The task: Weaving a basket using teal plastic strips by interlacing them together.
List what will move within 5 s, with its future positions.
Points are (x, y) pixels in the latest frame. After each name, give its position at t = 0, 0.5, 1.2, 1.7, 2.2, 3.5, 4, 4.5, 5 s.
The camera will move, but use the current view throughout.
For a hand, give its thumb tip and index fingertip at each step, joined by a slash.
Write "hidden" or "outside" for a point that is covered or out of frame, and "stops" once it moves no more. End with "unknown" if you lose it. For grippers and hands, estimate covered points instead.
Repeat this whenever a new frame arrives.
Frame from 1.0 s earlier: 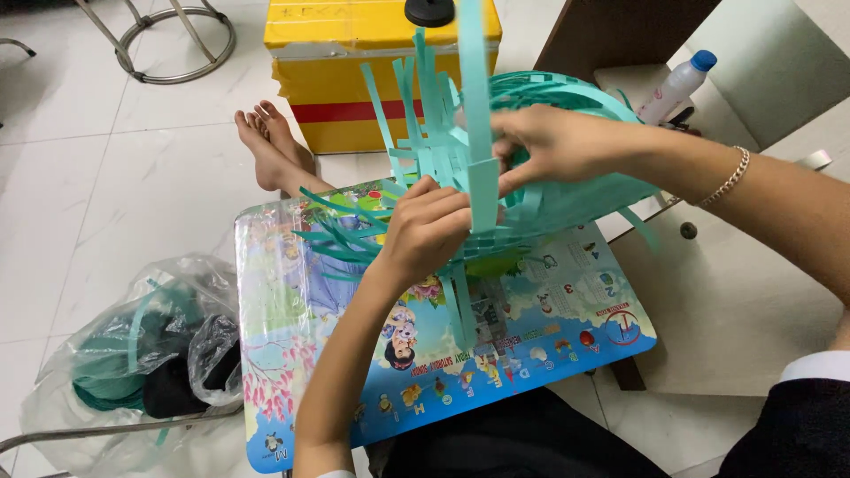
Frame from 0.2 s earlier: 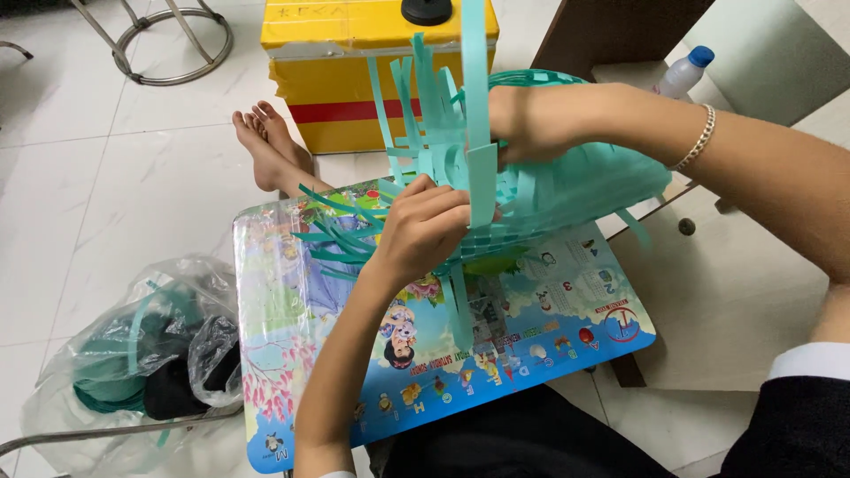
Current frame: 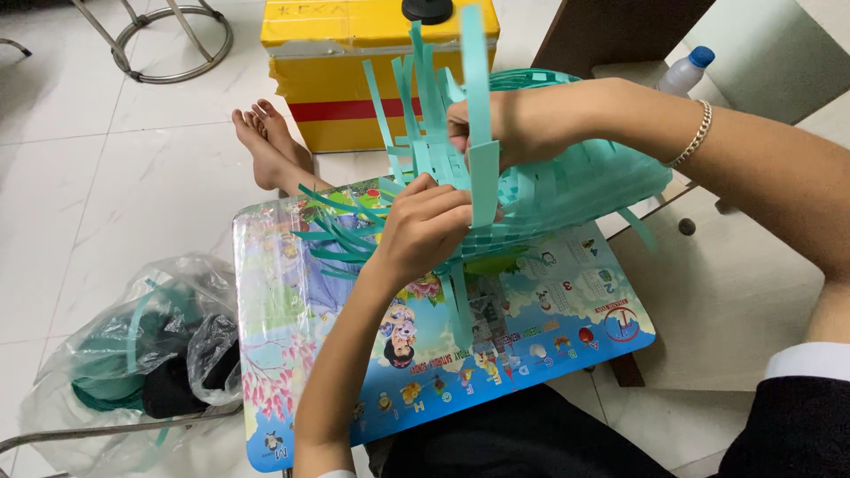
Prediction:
right hand: (500, 180)/(468, 150) (501, 176)/(469, 185) (490, 192)/(497, 191) (479, 169)/(470, 177) (495, 129)/(474, 118) unknown

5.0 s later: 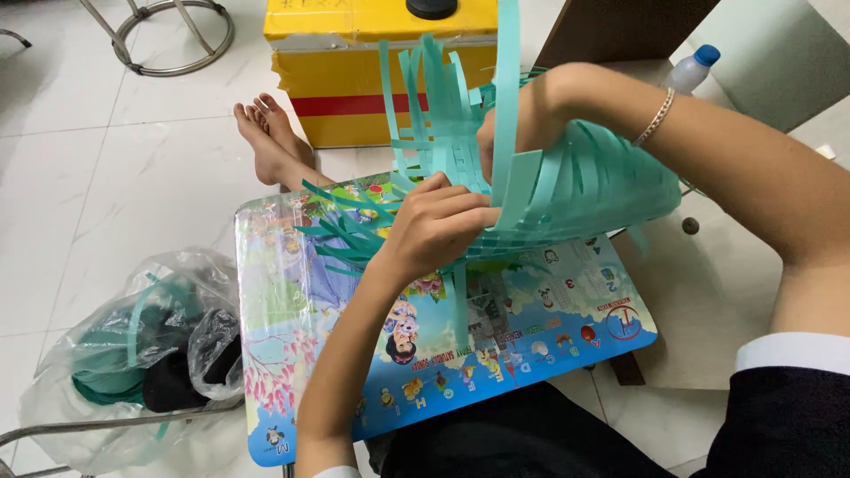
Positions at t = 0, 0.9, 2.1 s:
right hand: (515, 182)/(505, 191) (466, 186)/(447, 197) (518, 158)/(481, 167)

